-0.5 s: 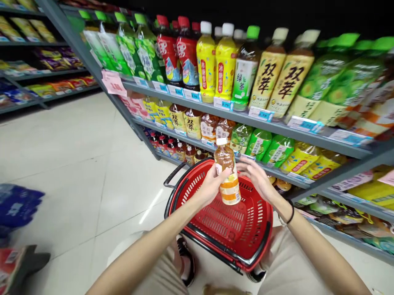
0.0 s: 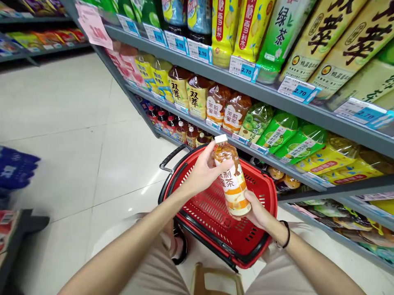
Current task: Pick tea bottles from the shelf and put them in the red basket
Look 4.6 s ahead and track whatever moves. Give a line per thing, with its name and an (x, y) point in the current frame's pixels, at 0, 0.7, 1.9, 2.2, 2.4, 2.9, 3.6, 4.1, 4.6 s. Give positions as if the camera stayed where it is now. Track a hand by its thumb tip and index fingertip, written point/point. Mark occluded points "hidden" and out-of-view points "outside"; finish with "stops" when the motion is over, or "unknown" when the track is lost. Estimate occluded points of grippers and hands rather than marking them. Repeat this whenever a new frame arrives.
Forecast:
jasmine honey tea bottle with white cap: (232, 178) (209, 173) (211, 175) (211, 175) (214, 176) (212, 177) (213, 181) (211, 184) (216, 180)
left hand: (235, 161)/(230, 142) (195, 147)/(204, 138) (181, 134)/(205, 141) (183, 133)/(205, 142) (186, 134)/(205, 144) (183, 133)/(200, 144) (191, 145)/(204, 149) (200, 152)/(205, 152) (204, 152)/(207, 153)

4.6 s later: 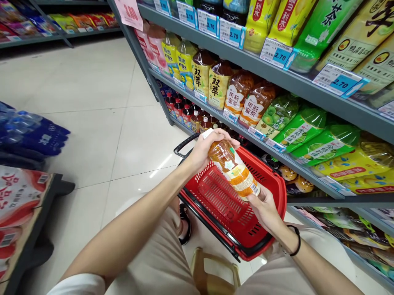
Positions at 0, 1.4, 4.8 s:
left hand: (226, 137)/(229, 139) (204, 124)/(228, 139) outside
right hand: (247, 195)/(244, 182) (244, 198)/(246, 179) (308, 170)/(279, 163)

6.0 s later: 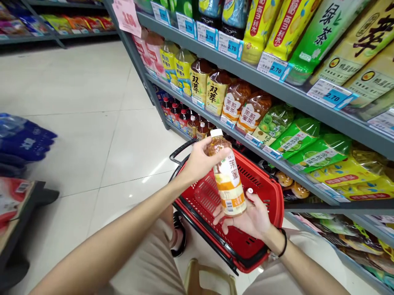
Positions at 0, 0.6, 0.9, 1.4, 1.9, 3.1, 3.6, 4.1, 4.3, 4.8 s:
jasmine honey tea bottle with white cap: (227, 174) (222, 169) (222, 171) (223, 174) (221, 180) (224, 174) (223, 172) stops
left hand: (232, 153)/(227, 147) (221, 138)/(222, 140) (215, 133)/(220, 141) (215, 133)/(221, 144) (216, 137)/(217, 149) (210, 133)/(223, 140) (205, 129)/(219, 138) (205, 128)/(219, 142) (204, 127)/(216, 142) (199, 123)/(215, 138)
right hand: (244, 191)/(220, 203) (231, 203)/(228, 190) (239, 196)/(231, 186) (239, 202)/(236, 185) (242, 199)/(224, 204) (251, 193)/(243, 181) (243, 202)/(239, 184) (241, 201)/(236, 188) (250, 190)/(237, 187) (249, 197)/(241, 187)

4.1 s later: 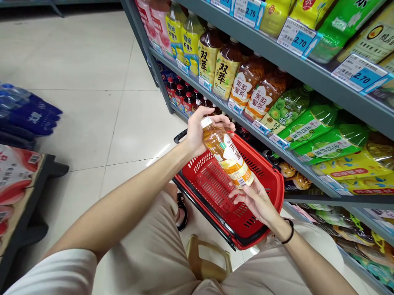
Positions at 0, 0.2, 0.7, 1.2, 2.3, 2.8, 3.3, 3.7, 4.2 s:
left hand: (214, 105)/(228, 122) (213, 104)/(225, 121) (209, 99)/(224, 117) (208, 99)/(224, 119) (211, 99)/(226, 120) (212, 104)/(223, 122) (208, 102)/(221, 120) (206, 102)/(221, 121) (210, 104)/(225, 123)
right hand: (246, 183)/(241, 172) (256, 174)/(241, 171) (254, 180)/(246, 171) (251, 190)/(243, 172) (241, 195)/(242, 176) (243, 194)/(241, 179) (252, 180)/(241, 176) (245, 188)/(243, 175) (239, 193)/(253, 172)

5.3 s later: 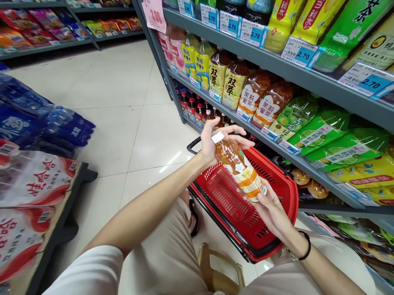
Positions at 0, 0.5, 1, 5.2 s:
jasmine honey tea bottle with white cap: (239, 168) (241, 170) (247, 173) (281, 204)
left hand: (221, 116)/(242, 132) (223, 117)/(244, 136) (240, 129)/(255, 143) unknown
right hand: (257, 193)/(256, 178) (248, 199)/(252, 179) (264, 197)/(249, 194) (253, 220)/(269, 225)

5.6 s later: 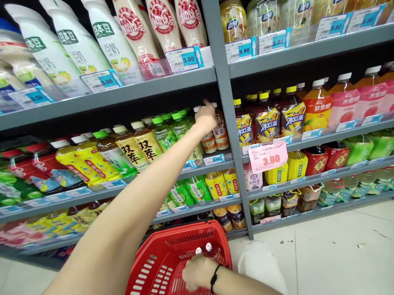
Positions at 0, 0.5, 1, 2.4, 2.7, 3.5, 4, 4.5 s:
jasmine honey tea bottle with white cap: (200, 259) (201, 261) hidden (141, 285) hidden hidden hidden hidden
jasmine honey tea bottle with white cap: (219, 129) (213, 130) (164, 246) (119, 283) (130, 283) (137, 291) (137, 288) (120, 287)
left hand: (224, 121)/(205, 102) (217, 125)/(205, 117) (151, 224)/(151, 211) (106, 277)/(107, 262) (97, 291)/(110, 261) (117, 293)/(105, 283) (117, 286)/(113, 275) (91, 277)/(111, 258)
right hand: (189, 288)/(190, 284) (192, 284)/(194, 285) (158, 262)/(156, 284) outside/(133, 293) (149, 279)/outside (152, 291)/outside (151, 290)/outside outside

